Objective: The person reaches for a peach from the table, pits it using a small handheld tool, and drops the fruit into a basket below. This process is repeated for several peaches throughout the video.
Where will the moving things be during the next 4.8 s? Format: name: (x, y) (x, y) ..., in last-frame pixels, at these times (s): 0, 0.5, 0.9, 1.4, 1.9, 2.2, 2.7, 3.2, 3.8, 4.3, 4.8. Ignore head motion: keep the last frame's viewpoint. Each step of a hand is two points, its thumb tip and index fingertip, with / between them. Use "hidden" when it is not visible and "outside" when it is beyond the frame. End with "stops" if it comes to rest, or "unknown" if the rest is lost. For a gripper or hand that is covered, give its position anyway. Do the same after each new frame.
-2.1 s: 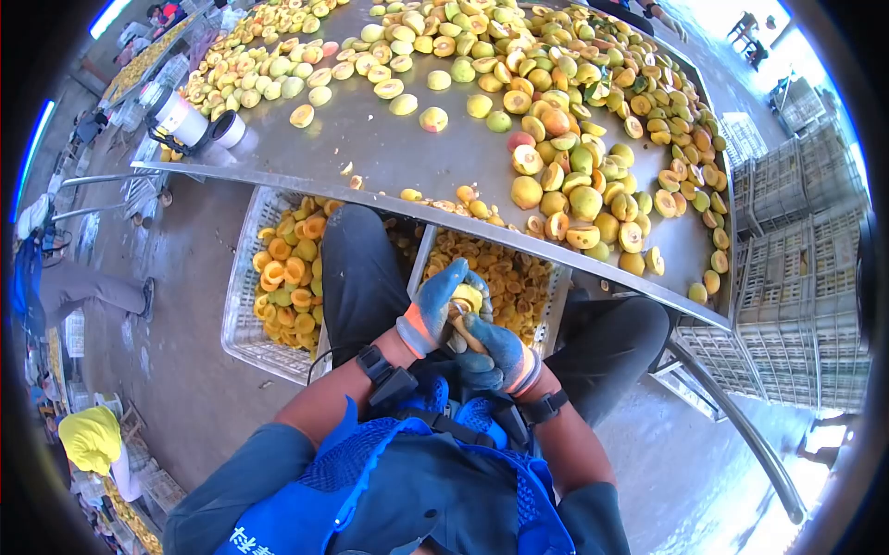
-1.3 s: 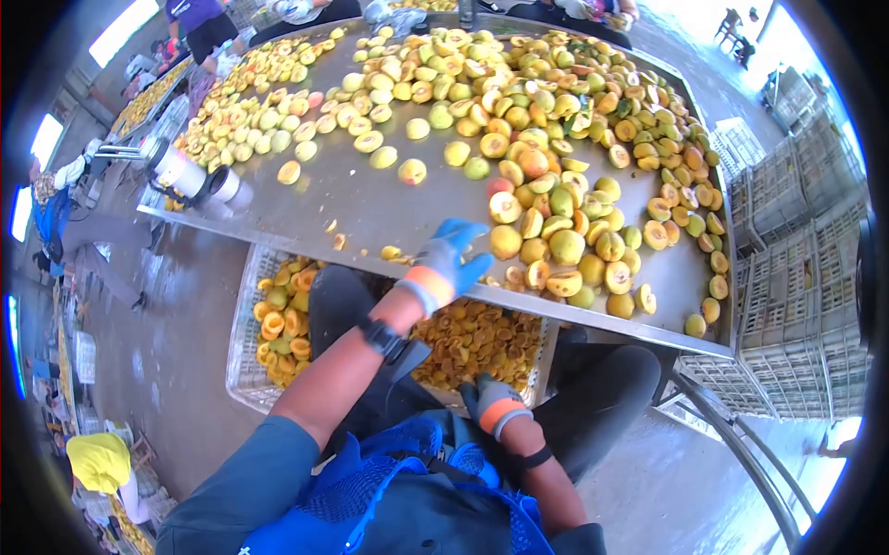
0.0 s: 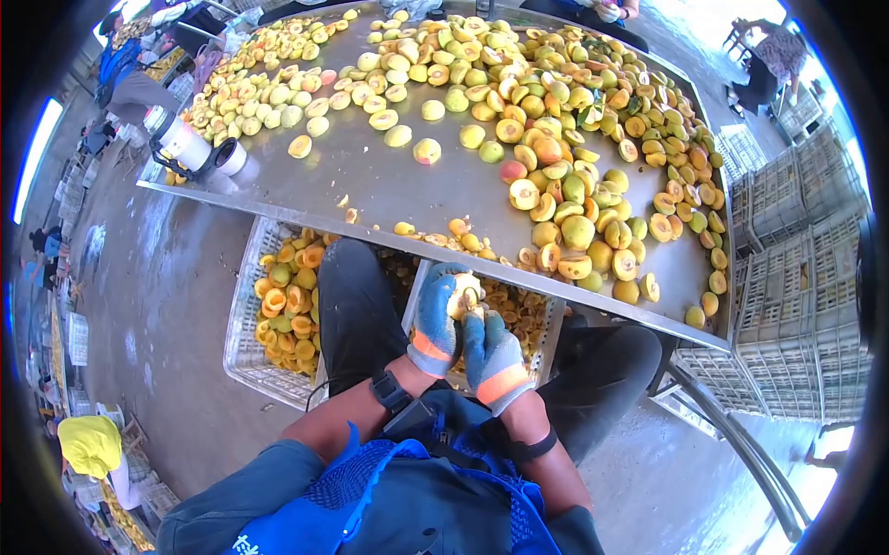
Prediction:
small pitting tool: (472, 304) (467, 313) (462, 316) (459, 326) (463, 327) (462, 327) (453, 329) (454, 349) (454, 353) (455, 359) (495, 339)
yellow peach half: (463, 294) (461, 301) (456, 302) (455, 309) (456, 309) (458, 311) (456, 315) (457, 319) (461, 325) (461, 331) (370, 283)
left hand: (444, 281)/(464, 274) (442, 286)/(461, 282) (443, 292)/(458, 285) (442, 287)/(468, 290) (450, 292)/(464, 298) (452, 294)/(467, 302) (453, 297)/(468, 307) (444, 297)/(467, 304) (451, 303)/(467, 309) (442, 306)/(469, 318) (338, 258)/(369, 259)
right hand: (471, 319)/(474, 319) (463, 327)/(467, 324) (459, 330)/(461, 327) (463, 331)/(447, 346) (455, 331)/(447, 340) (455, 332)/(445, 346) (460, 334)/(454, 363) (463, 335)/(453, 362) (465, 340)/(452, 367) (467, 350)/(453, 377) (475, 366)/(476, 360)

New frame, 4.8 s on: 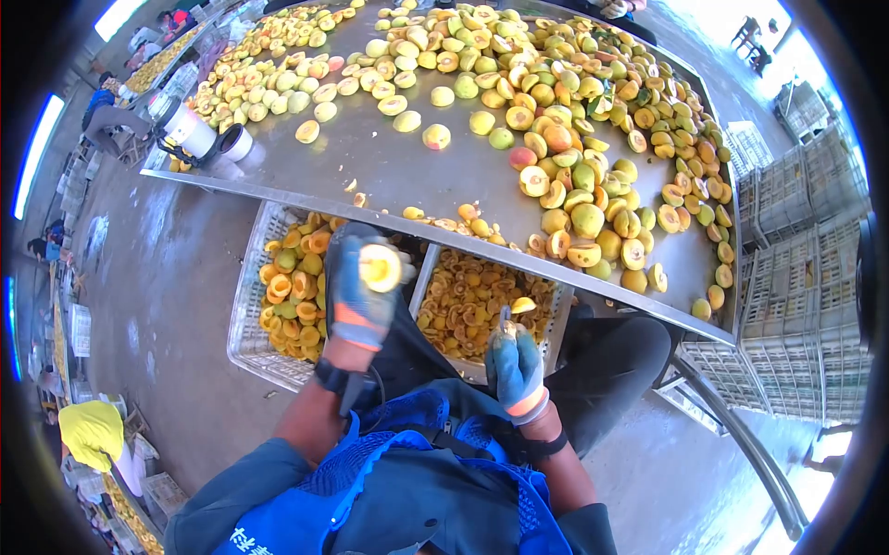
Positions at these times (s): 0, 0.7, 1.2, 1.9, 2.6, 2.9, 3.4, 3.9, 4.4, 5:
small pitting tool: (506, 323) (514, 324) (532, 301) (487, 288) (476, 312) (469, 323) (472, 339) (472, 347) (473, 350) (465, 329)
yellow peach half: (533, 180) (533, 180) (513, 198) (479, 278) (474, 296) (472, 301) (473, 313) (471, 318) (475, 323) hidden
left hand: (348, 240)/(379, 242) (530, 187)/(524, 167) (520, 198)/(513, 181) (461, 265)/(477, 256) (464, 269)/(485, 281) (455, 263)/(481, 288) (465, 283)/(482, 307) (453, 287)/(479, 307) (468, 285)/(488, 313) (307, 247)/(298, 242)
right hand: (486, 351)/(486, 345) (503, 339)/(511, 334) (524, 312)/(525, 313) (483, 303)/(483, 302) (476, 318)/(462, 332) (481, 322)/(469, 353) (479, 329)/(463, 357) (479, 334)/(469, 363) (482, 338)/(473, 369) (463, 338)/(478, 344)

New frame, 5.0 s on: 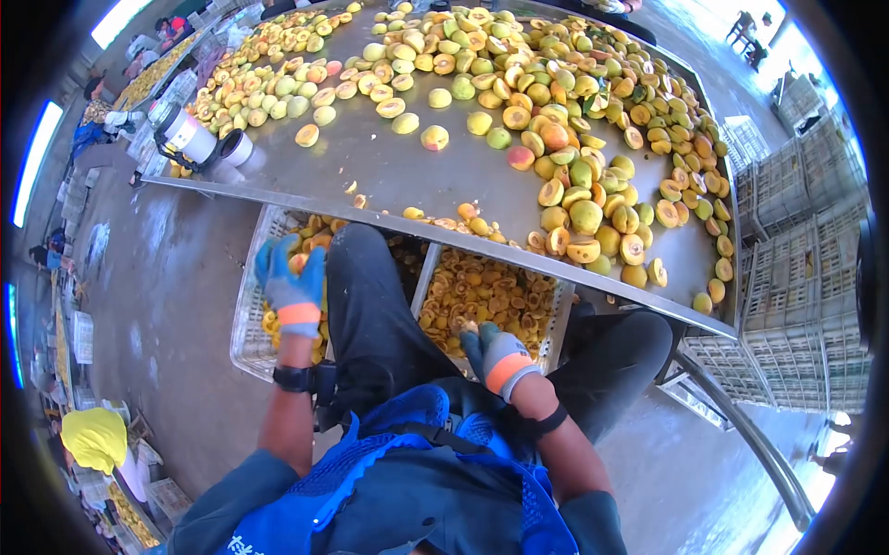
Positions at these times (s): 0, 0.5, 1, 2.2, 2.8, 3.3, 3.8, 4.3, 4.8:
small pitting tool: (467, 326) (524, 315) (603, 286) (482, 303) (473, 317) (470, 317) (462, 315) stops
yellow peach half: (583, 250) (583, 250) (585, 249) (464, 294) (461, 302) stops
left hand: (308, 247)/(299, 243) (546, 251)/(545, 235) (576, 264)/(586, 245) (439, 272)/(470, 268) (444, 273)/(474, 280) (453, 279)/(472, 283) (439, 278)/(459, 277) (447, 274)/(472, 287) (453, 275)/(470, 287)
right hand: (465, 335)/(480, 342) (511, 335)/(510, 331) (601, 289)/(579, 301) (479, 319)/(482, 322) (479, 318)/(463, 338) (477, 319)/(464, 348) (466, 313)/(452, 339) (468, 319)/(455, 348) (461, 317)/(453, 340)

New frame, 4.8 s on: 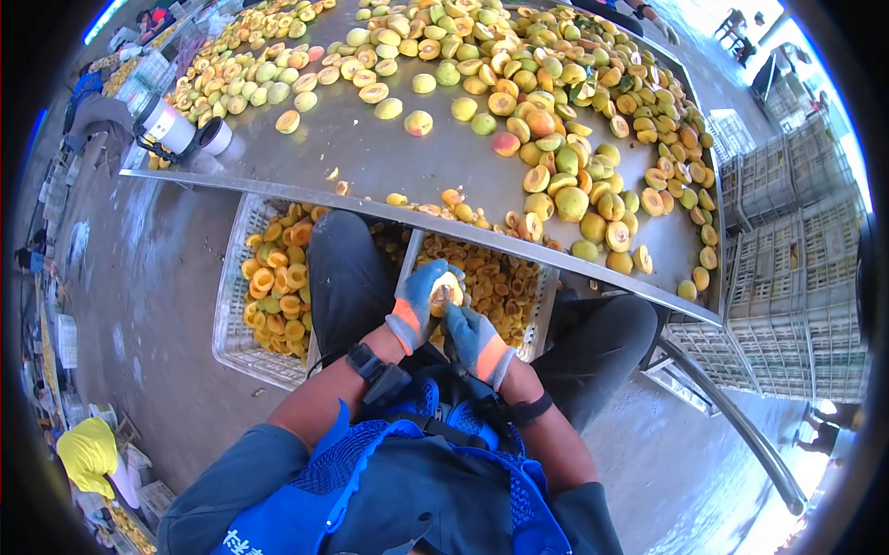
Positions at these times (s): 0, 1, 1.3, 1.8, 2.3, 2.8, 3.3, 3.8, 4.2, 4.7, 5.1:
small pitting tool: (447, 302) (436, 309) (439, 310) (441, 312) (431, 310) (433, 307) (433, 325) (468, 302) (470, 306) (521, 306) (516, 265)
yellow peach half: (444, 293) (435, 292) (437, 289) (437, 287) (437, 295) (439, 292) (434, 297) (360, 268) hidden hidden hidden
yellow peach half: (531, 225) (531, 225) (531, 225) (531, 225) (531, 225) (531, 225) (531, 225) (531, 225) (531, 225) (535, 230) (488, 237)
left hand: (439, 262)/(457, 274) (416, 272)/(436, 271) (416, 277)/(440, 269) (414, 279)/(441, 265) (423, 263)/(446, 277) (422, 267)/(444, 274) (415, 270)/(443, 277) (322, 244)/(358, 239) (317, 234)/(307, 217) (536, 228)/(529, 214) (486, 231)/(493, 221)
right hand: (448, 305)/(441, 329) (441, 306)/(430, 338) (453, 308)/(440, 337) (452, 300)/(439, 333) (438, 312)/(432, 345) (442, 309)/(433, 340) (445, 316)/(436, 344) (457, 316)/(471, 311) (463, 315)/(471, 319) (514, 319)/(515, 321) (511, 281)/(508, 286)

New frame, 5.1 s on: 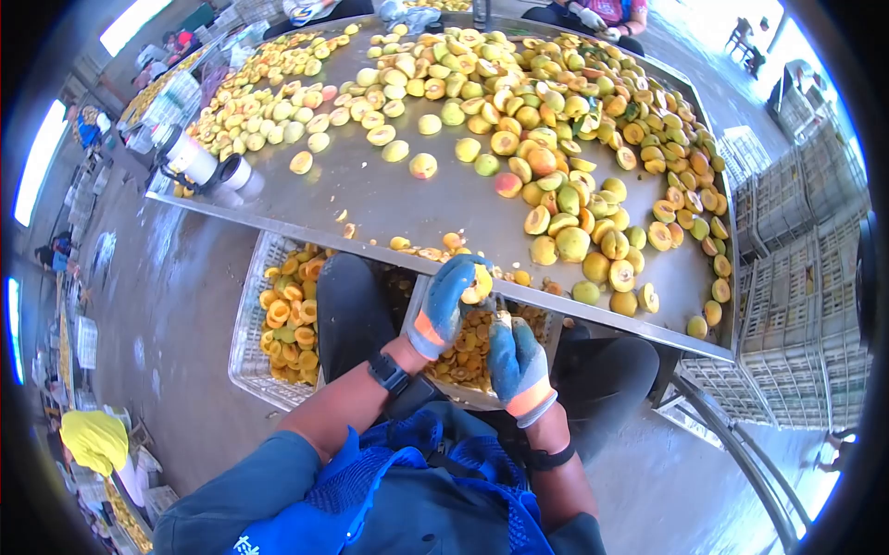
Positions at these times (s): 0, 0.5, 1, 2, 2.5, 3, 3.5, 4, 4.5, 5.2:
small pitting tool: (501, 312) (462, 329) (453, 335) (441, 379) (454, 371) (482, 362) (523, 298) (480, 324) (454, 332) (449, 331)
yellow peach half: (476, 284) (449, 318) (445, 323) (440, 353) hidden hidden hidden hidden hidden hidden
yellow peach half: (536, 219) (536, 219) (536, 219) (536, 219) (536, 219) (536, 219) (511, 268) (449, 300) (441, 319) (440, 322)
left hand: (474, 279)/(482, 268) (437, 298)/(455, 300) (435, 304)/(451, 311) (436, 316)/(454, 350) (293, 270)/(284, 262) (534, 231)/(538, 197) (521, 270)/(513, 255) (432, 278)/(452, 279) (434, 309)/(442, 303) (426, 305)/(443, 306)
right hand: (495, 329)/(494, 333) (457, 343)/(471, 324) (446, 351)/(455, 327) (450, 368)/(441, 397) (450, 376)/(463, 380) (479, 370)/(485, 373) (509, 321)/(505, 315) (470, 345)/(469, 338) (450, 348)/(441, 353) (437, 359)/(440, 344)

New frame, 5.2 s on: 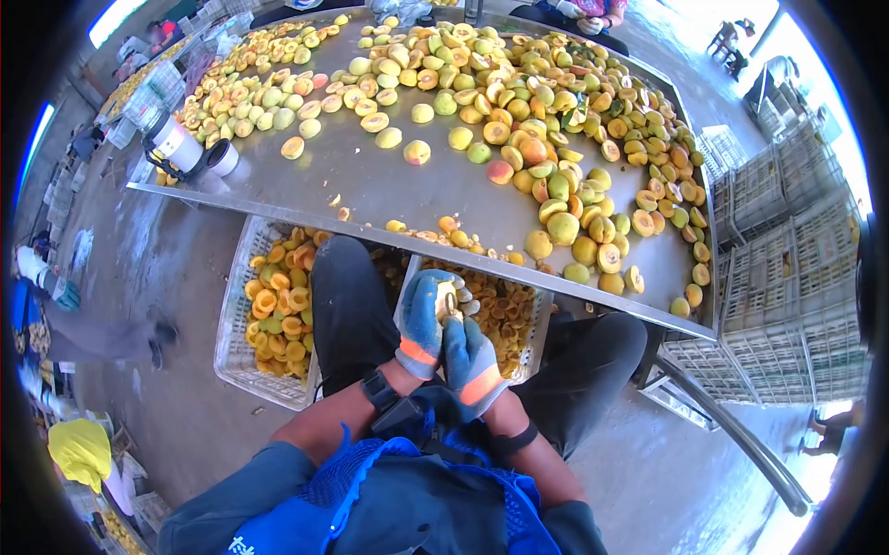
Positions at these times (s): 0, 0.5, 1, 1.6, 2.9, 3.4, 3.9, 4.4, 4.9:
small pitting tool: (453, 308) (448, 313) (443, 325) (451, 352) (525, 296) (486, 290) (469, 304) (462, 312) (460, 331)
yellow peach half: (446, 298) (442, 304) (442, 312) (450, 324) hidden hidden hidden hidden hidden
yellow peach half: (538, 244) (538, 244) (538, 244) (538, 244) (497, 228) (463, 279) (458, 291) (456, 295) (447, 308)
left hand: (434, 281)/(450, 281) (430, 290)/(446, 289) (430, 276)/(452, 299) (447, 291)/(464, 321) (485, 219)/(510, 211) (477, 289)/(477, 266) (448, 273)/(464, 274) (446, 276)/(462, 282) (438, 283)/(463, 286)
right hand: (443, 336)/(445, 321) (444, 328)/(438, 328) (447, 335)/(434, 352) (460, 339)/(443, 367) (517, 321)/(507, 321) (480, 306)/(477, 312) (468, 317)/(467, 321) (458, 327)/(454, 322) (469, 321)/(456, 352)

